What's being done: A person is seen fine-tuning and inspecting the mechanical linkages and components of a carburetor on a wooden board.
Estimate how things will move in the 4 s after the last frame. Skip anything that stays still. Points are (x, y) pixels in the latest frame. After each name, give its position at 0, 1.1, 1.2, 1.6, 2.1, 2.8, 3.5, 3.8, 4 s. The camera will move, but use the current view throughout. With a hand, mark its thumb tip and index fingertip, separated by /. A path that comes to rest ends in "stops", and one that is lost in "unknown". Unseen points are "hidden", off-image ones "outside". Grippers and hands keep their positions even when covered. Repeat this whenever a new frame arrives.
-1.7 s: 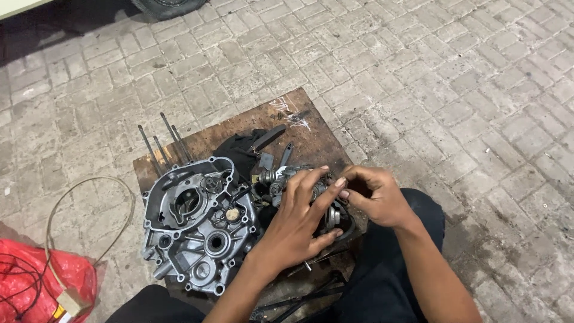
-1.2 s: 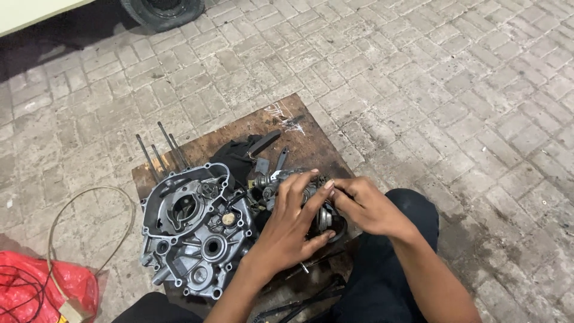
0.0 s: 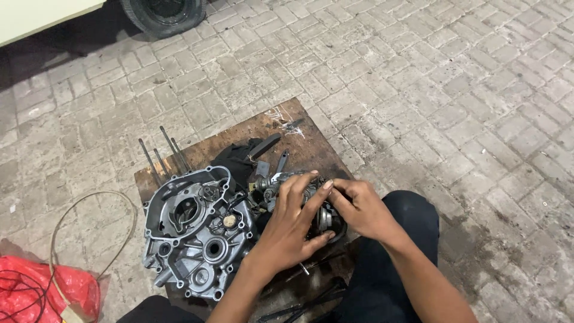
brown sandpaper piece: (335, 193) (334, 191) (334, 190) (342, 192) (336, 201) (346, 196) (349, 185) (348, 193) (346, 195)
right hand: (331, 193)/(329, 200) (332, 188)/(336, 207) (332, 187)/(335, 206) (331, 202)/(328, 197) (336, 187)/(339, 202) (329, 197)/(331, 194) (332, 185)/(341, 173) (329, 192)/(335, 190) (330, 197)/(331, 190)

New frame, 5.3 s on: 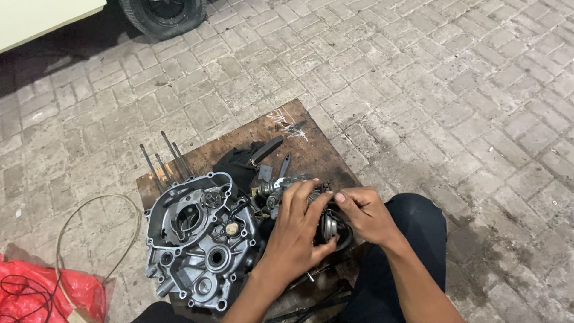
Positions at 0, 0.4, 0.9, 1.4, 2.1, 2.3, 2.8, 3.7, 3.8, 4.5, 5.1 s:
left hand: (334, 239)/(329, 193) (335, 239)/(330, 203) (333, 240)/(330, 199) (330, 241)/(331, 196) (333, 237)/(338, 203) (332, 238)/(331, 197) (333, 237)/(322, 197) stops
right hand: (337, 196)/(352, 216) (337, 202)/(338, 206) (340, 212)/(337, 209) (340, 214)/(338, 212) (339, 212)/(342, 213) (336, 212)/(340, 213) (336, 211)/(340, 213) (335, 212)/(340, 214) (335, 212)/(340, 214) (336, 214)/(339, 215) (336, 212)/(338, 210)

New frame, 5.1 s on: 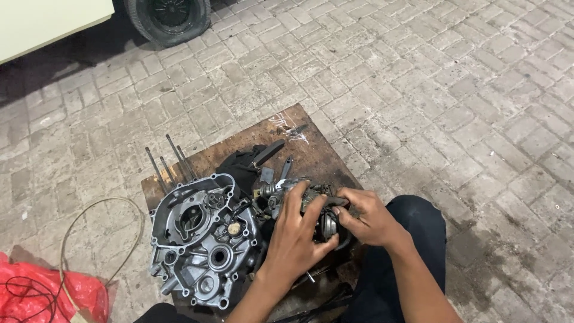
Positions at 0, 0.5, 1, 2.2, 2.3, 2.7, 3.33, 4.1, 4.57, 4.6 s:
brown sandpaper piece: (337, 202) (338, 200) (338, 201) (339, 202) (344, 199) (356, 196) (347, 208) (321, 210) stops
left hand: (335, 236)/(324, 196) (335, 243)/(331, 204) (339, 242)/(330, 207) (334, 236)/(333, 195) (332, 241)/(324, 187) (337, 240)/(321, 188) (333, 242)/(319, 193) (327, 250)/(313, 201) stops
right hand: (337, 211)/(338, 209) (336, 211)/(336, 210) (339, 209)/(341, 214) (337, 213)/(334, 194) (346, 212)/(336, 189) (353, 203)/(346, 197) (350, 209)/(353, 194) (328, 216)/(336, 223) (322, 210)/(334, 223) (323, 212)/(334, 224)

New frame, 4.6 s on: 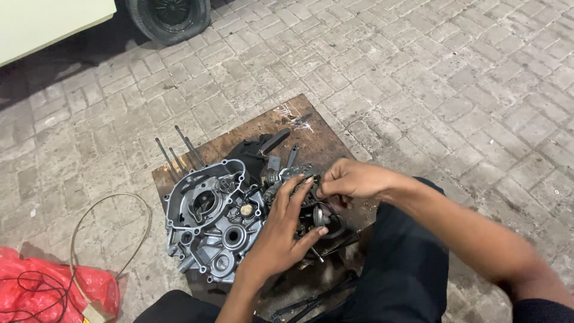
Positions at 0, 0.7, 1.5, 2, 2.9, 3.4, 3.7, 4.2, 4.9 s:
brown sandpaper piece: (324, 192) (324, 186) (335, 184) (339, 186) (334, 190) (330, 195) (328, 185) (327, 182) (357, 168)
left hand: (326, 227)/(310, 181) (331, 223)/(315, 176) (162, 309)/(160, 305) outside/(172, 312) (142, 278)/(134, 263) (336, 222)/(310, 161) (334, 219)/(314, 165) (332, 222)/(315, 171) (334, 223)/(315, 171)
right hand: (323, 194)/(333, 205) (335, 190)/(343, 189) (344, 189)/(347, 186) (343, 189)/(349, 188) (339, 196)/(352, 198) (333, 203)/(334, 195) (326, 188)/(346, 205) (335, 183)/(331, 181) (352, 152)/(355, 179)

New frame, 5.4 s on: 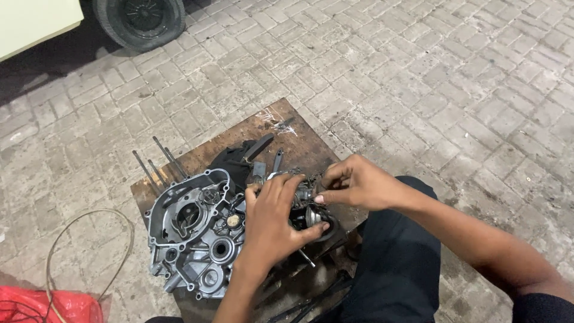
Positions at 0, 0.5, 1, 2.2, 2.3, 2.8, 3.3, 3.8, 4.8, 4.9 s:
brown sandpaper piece: (325, 187) (321, 196) (319, 188) (314, 190) (317, 191) (311, 185) (313, 187) (342, 168) (314, 187) (315, 187)
right hand: (319, 199)/(322, 201) (313, 188)/(323, 201) (321, 194)/(320, 194) (313, 190)/(333, 210) (314, 194)/(329, 204) (313, 188)/(324, 192) (312, 189)/(325, 200) (338, 172)/(338, 170) (312, 190)/(319, 192) (312, 190)/(320, 195)

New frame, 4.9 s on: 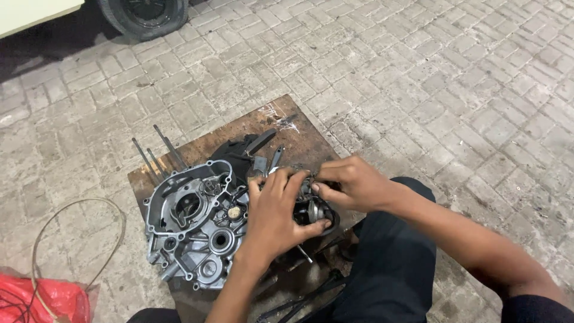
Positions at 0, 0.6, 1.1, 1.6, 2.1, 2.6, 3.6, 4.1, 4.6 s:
grey metal carburetor: (295, 196) (298, 199) (298, 202) (299, 204) (294, 211) (290, 213) (286, 209) stops
brown sandpaper piece: (319, 183) (339, 192) (339, 201) (338, 218) (350, 210) (339, 195) (317, 191) (316, 191) (313, 190)
left hand: (323, 226)/(306, 174) (328, 234)/(316, 180) (329, 239)/(322, 187) (332, 248)/(326, 184) (322, 256)/(303, 187) (317, 263)/(295, 209) (314, 257)/(291, 208) stops
right hand: (317, 185)/(324, 191) (339, 175)/(342, 199) (334, 196)/(335, 208) (331, 207)/(339, 225) (365, 190)/(349, 215) (340, 195)/(340, 193) (322, 206)/(308, 190) (317, 201)/(307, 188) (318, 201)/(307, 186)

